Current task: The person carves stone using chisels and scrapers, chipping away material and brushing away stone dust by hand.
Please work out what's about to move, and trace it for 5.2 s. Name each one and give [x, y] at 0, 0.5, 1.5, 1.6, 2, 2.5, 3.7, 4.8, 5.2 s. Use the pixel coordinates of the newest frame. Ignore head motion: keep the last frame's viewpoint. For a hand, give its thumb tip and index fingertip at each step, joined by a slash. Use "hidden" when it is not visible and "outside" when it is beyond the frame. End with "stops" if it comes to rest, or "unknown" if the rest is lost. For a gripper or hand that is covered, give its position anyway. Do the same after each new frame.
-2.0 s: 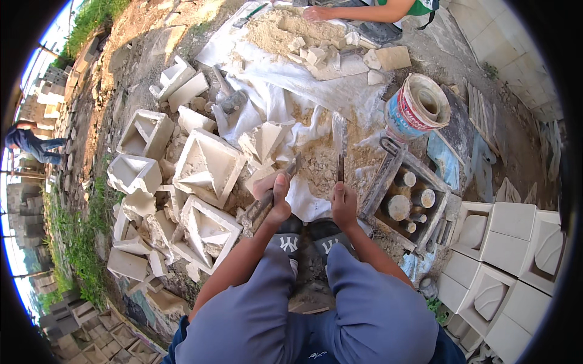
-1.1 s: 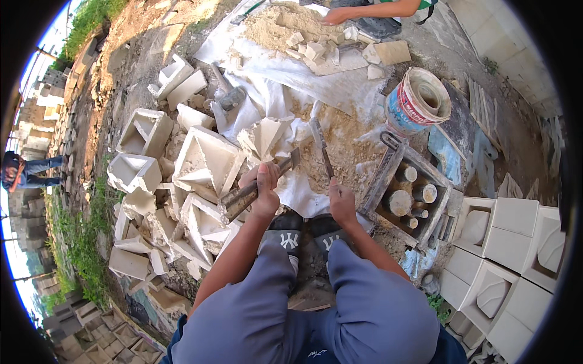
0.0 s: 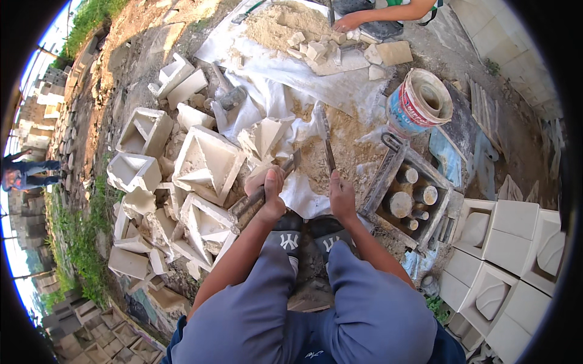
bundle of steel chisels: [265, 187] [254, 183] [264, 187] [264, 188] [262, 188] [264, 189] [264, 189] [273, 192] [265, 189]
long-handled metal scraper: [328, 146] [319, 152] [319, 164] [323, 152] [319, 165] [336, 166] [336, 183] [345, 197] [326, 205]
left hand: [270, 169]/[274, 192] [251, 162]/[260, 183] [269, 167]/[274, 190] [268, 168]/[274, 190] [268, 165]/[273, 189] [270, 167]/[275, 190] [270, 165]/[274, 188] [279, 171]/[280, 192] [274, 169]/[278, 191]
right hand: [331, 176]/[330, 193] [330, 177]/[330, 193] [329, 182]/[331, 202] [330, 178]/[330, 198] [331, 187]/[334, 202] [342, 192]/[340, 208] [345, 202]/[345, 213] [351, 215]/[353, 227] [342, 220]/[345, 231]

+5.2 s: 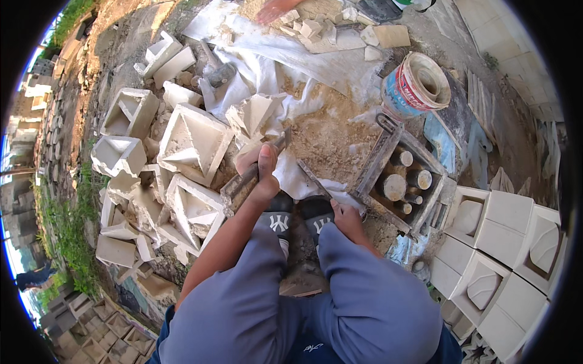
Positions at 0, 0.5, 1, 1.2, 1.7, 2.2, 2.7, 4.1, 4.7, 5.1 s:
bundle of steel chisels: [258, 167] [260, 168] [260, 162] [257, 129] [281, 109] [307, 88] [371, 82] [375, 118] [363, 127] [362, 123]
long-handled metal scraper: [319, 186] [331, 180] [345, 170] [357, 137] [365, 113] [358, 106] [340, 91] stops
left hand: [267, 145]/[272, 169] [268, 143]/[272, 167] [271, 135]/[272, 161] [276, 111]/[275, 134] [311, 108]/[296, 125] [321, 120]/[315, 115] [290, 172]/[282, 153] [279, 192]/[292, 176] [281, 185]/[288, 180] [281, 185]/[288, 180]
right hand: [336, 201]/[339, 213] [341, 204]/[342, 216] [352, 192]/[355, 203] [374, 158]/[381, 167] [383, 122]/[389, 122] [304, 88]/[306, 82] [378, 38]/[382, 67] [391, 83]/[398, 106] [378, 96]/[385, 120] [368, 97]/[375, 118]

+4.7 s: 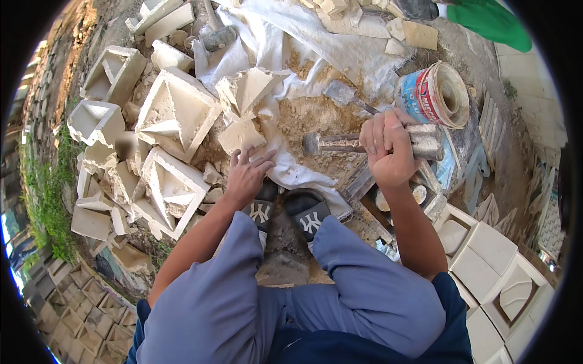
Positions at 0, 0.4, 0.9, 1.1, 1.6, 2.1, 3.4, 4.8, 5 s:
bundle of steel chisels: [373, 143] [374, 140] [387, 135] [380, 120] [376, 109] [358, 93] [361, 69] [271, 111] [255, 101]
left hand: [263, 171]/[271, 165] [263, 170]/[271, 166] [259, 172]/[270, 165] [259, 172]/[270, 166] [259, 172]/[269, 166] [258, 170]/[269, 165] [259, 171]/[270, 165] [304, 109]/[296, 110] [293, 86]/[288, 109]
right hand: [401, 112]/[401, 141] [390, 110]/[390, 137] [402, 101]/[406, 128] [390, 88]/[397, 114] [372, 79]/[380, 98] [352, 67]/[362, 95] [351, 35]/[352, 57] [333, 122]/[336, 102] [337, 142]/[343, 133]

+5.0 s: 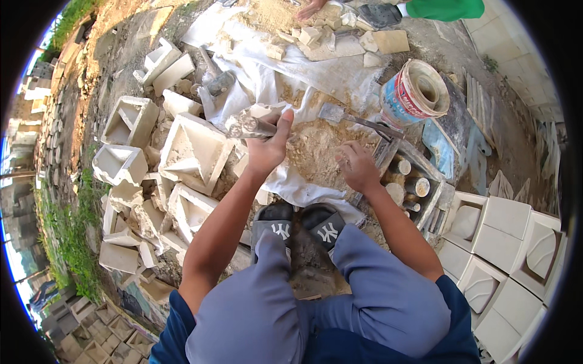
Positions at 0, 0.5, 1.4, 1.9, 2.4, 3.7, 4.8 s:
bundle of steel chisels: [261, 130] [249, 125] [266, 109] [269, 127] [278, 124] [290, 132] [279, 136]
left hand: [289, 113]/[289, 133] [273, 95]/[275, 121] [280, 85]/[281, 111] [292, 102]/[294, 123] [299, 107]/[301, 128] [309, 113]/[309, 133] [301, 110]/[302, 134]
right hand: [338, 157]/[343, 148] [348, 164]/[355, 169] stops

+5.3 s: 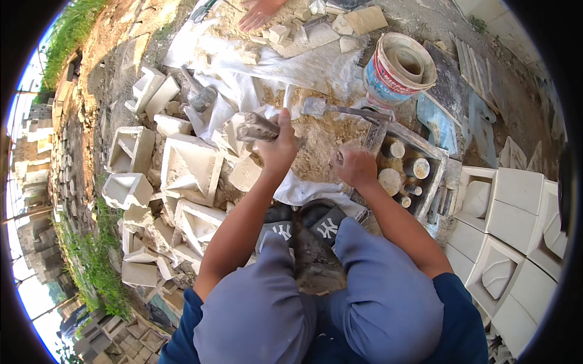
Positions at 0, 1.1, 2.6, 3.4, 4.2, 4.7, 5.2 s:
bundle of steel chisels: [269, 133] [257, 112] [266, 103] [257, 132] [275, 148] [273, 176] [290, 174]
left hand: [283, 105]/[288, 128] [270, 91]/[277, 107] [282, 87]/[283, 101] [278, 104]/[286, 129] [293, 129]/[296, 150] [302, 146]/[300, 171] [320, 153]/[312, 177]
right hand: [336, 155]/[345, 159] [338, 153]/[347, 157] [333, 153]/[341, 157] [345, 152]/[350, 158] [337, 150]/[344, 156] [354, 138]/[359, 143] [348, 138]/[353, 142]

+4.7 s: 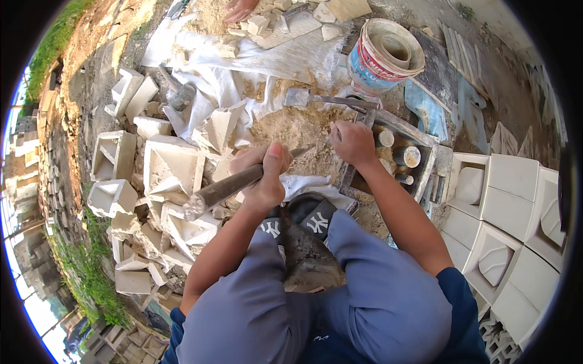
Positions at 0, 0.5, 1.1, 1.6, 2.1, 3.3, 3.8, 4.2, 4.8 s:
bundle of steel chisels: [248, 177] [267, 173] [264, 168] [253, 184] [260, 178] [251, 188] [245, 181] [247, 180] [254, 175]
left hand: [276, 142]/[276, 169] [297, 147]/[291, 173] [286, 146]/[279, 170] [279, 150]/[280, 179] [283, 152]/[277, 177] [272, 157]/[275, 183] [263, 153]/[263, 179] [275, 149]/[274, 176] [273, 151]/[271, 176]

